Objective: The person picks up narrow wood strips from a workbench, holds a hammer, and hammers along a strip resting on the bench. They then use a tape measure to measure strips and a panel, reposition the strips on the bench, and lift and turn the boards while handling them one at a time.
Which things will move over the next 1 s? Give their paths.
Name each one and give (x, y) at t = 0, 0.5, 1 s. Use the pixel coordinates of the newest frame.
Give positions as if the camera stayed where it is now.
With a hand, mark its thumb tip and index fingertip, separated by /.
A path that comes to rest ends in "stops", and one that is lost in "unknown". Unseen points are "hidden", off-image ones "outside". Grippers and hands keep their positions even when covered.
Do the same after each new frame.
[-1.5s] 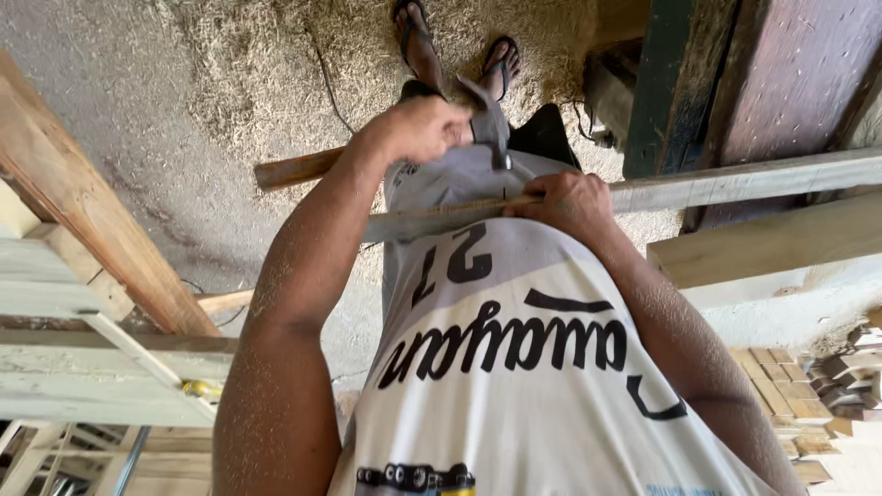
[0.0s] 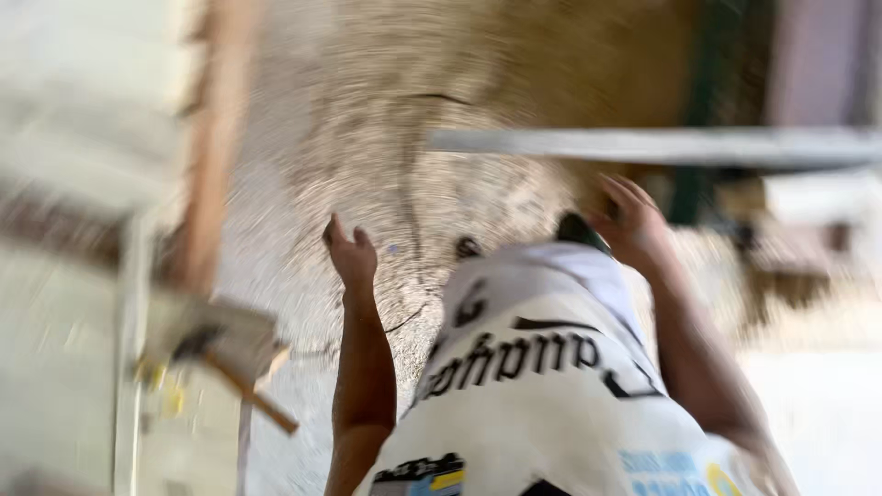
pale wood strip: (813, 197) outside outside
left hand: (360, 228)/(337, 211) (728, 229)/(768, 155) (705, 184)/(717, 127)
right hand: (590, 213)/(607, 177) outside outside

